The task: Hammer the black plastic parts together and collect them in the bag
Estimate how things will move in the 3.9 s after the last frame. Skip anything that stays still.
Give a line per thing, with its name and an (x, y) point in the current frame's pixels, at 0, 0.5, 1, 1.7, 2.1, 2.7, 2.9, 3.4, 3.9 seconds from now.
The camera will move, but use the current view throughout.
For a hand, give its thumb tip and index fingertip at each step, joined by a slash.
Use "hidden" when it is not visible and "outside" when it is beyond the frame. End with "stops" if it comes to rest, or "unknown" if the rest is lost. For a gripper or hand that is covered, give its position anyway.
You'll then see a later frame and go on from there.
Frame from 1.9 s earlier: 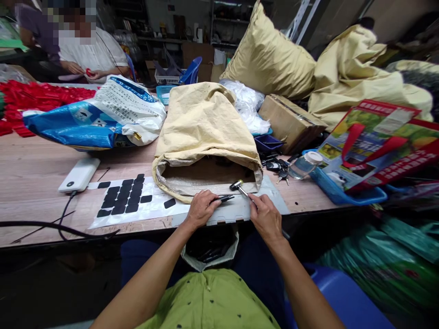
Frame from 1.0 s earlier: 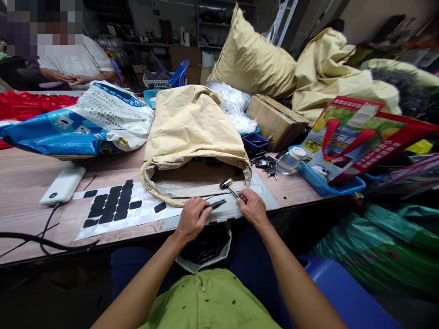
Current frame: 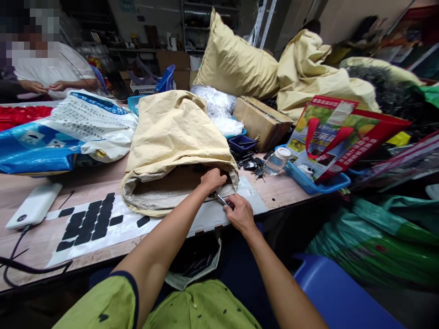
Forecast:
small hammer with a yellow tip: (222, 200) (220, 199) (223, 196) (208, 214) (211, 205) (226, 192) stops
black plastic part: hidden (206, 179) (202, 210) (197, 210) (200, 209) (203, 208) (203, 208) (203, 220) (198, 255)
left hand: (224, 177)/(221, 179) (205, 184)/(203, 185) (198, 213)/(197, 209) (197, 214)/(197, 210) (197, 215)/(196, 209) (196, 209)/(198, 209) (195, 208)/(198, 209) (198, 225)/(200, 222) (197, 252)/(201, 248)
right hand: (227, 206)/(225, 204) (227, 207)/(225, 204) (228, 207)/(225, 202) (215, 223)/(207, 212) (220, 214)/(214, 205) (233, 199)/(230, 192) stops

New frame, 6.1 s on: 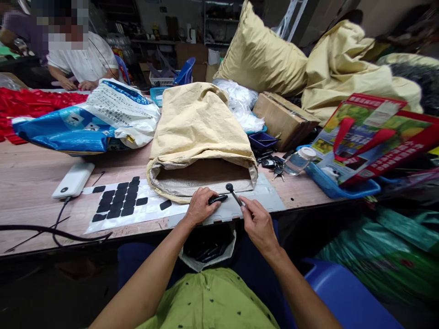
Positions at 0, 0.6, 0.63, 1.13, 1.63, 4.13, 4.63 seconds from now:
small hammer with a yellow tip: (237, 198) (244, 190) stops
black plastic part: (217, 198) (217, 192) (217, 192) (223, 214) hidden hidden hidden
left hand: (219, 201)/(219, 198) (214, 192)/(212, 201) (214, 192)/(212, 202) (223, 218)/(223, 215) (211, 216)/(211, 220) (226, 166)/(225, 156) unknown
right hand: (245, 207)/(239, 197) (251, 197)/(248, 190) stops

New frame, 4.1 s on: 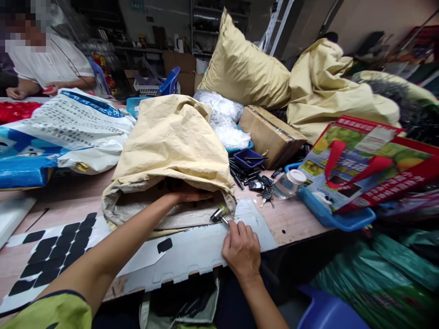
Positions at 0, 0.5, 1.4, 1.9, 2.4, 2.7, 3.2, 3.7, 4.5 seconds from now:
small hammer with a yellow tip: (226, 222) (225, 221) (224, 222) (225, 221) (225, 223) (225, 223) (227, 225) (228, 223) (203, 274)
bunch of black plastic parts: hidden hidden (192, 222) (182, 229) (174, 222) (171, 219) (167, 232) (117, 264) (117, 264)
black plastic part: hidden hidden hidden hidden hidden hidden hidden (197, 204) (187, 254)
right hand: (232, 232)/(230, 222) (232, 232)/(230, 222) (231, 233)/(230, 224) (230, 233)/(230, 224) (230, 232)/(230, 223) (231, 232)/(230, 223) (233, 235)/(233, 227) (235, 234)/(233, 227) (210, 288)/(203, 264)

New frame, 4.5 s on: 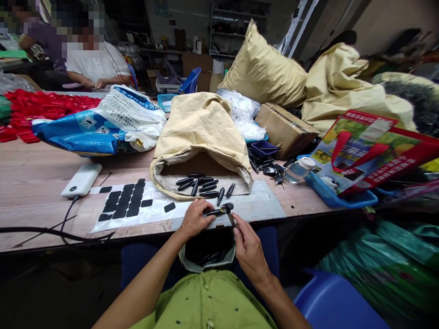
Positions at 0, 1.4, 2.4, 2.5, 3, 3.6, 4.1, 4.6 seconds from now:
small hammer with a yellow tip: (232, 220) (250, 213) (250, 213) (250, 213) (250, 212) (241, 214) (225, 217) (225, 216)
black plastic part: (195, 187) (195, 187) (195, 187) (195, 187) (208, 203) (216, 211) stops
left hand: (214, 216)/(214, 211) (213, 206)/(212, 213) (202, 197)/(198, 196) (197, 191)/(193, 189) (208, 205)/(205, 203) (212, 215)/(213, 210) stops
right hand: (237, 229)/(231, 214) (254, 223)/(252, 209) (254, 223)/(252, 208) (254, 223)/(252, 209) (254, 223)/(252, 209) (244, 227)/(243, 212) (230, 228)/(226, 213) (228, 229)/(226, 214)

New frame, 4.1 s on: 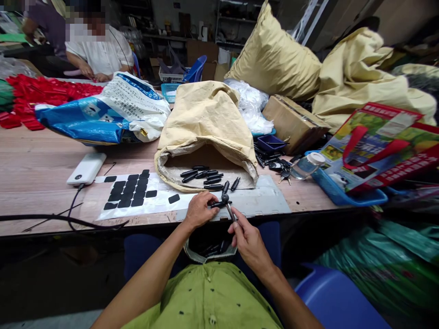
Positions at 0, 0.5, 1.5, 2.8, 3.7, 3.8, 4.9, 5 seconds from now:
small hammer with a yellow tip: (230, 210) (230, 210) (250, 212) (250, 213) (225, 215) (225, 215) (259, 206) (259, 203)
black plastic part: (213, 187) (213, 187) (213, 187) (220, 204) (217, 203) (218, 203) (220, 204) (222, 205)
right hand: (235, 222)/(231, 207) (233, 222)/(231, 207) (253, 227)/(250, 209) (253, 227)/(251, 208) (230, 228)/(226, 212) (230, 229)/(226, 212) (254, 219)/(258, 204) (252, 216)/(255, 202)

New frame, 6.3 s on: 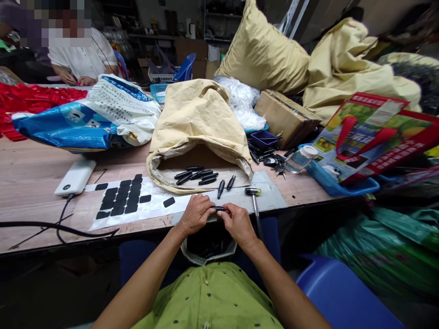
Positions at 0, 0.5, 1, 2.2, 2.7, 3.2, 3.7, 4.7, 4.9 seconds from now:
small hammer with a yellow tip: (255, 205) (255, 202) (254, 199) (256, 203) (234, 206) (230, 206) (251, 200) stops
black plastic part: (220, 188) (220, 188) (220, 188) (215, 200) stops
left hand: (215, 209)/(216, 210) (218, 211)/(215, 208) (217, 220)/(217, 214) (216, 203)/(215, 198) (217, 203)/(216, 199) (217, 203)/(217, 199) (216, 203)/(216, 199) (213, 195)/(212, 203) (215, 198)/(213, 206)
right hand: (221, 212)/(219, 212) (251, 204)/(252, 197) (253, 200)/(255, 202) (254, 209)/(259, 197) (240, 217)/(235, 206) (236, 218)/(229, 205) (255, 212)/(252, 199) (249, 213)/(251, 200) (249, 213)/(252, 200)

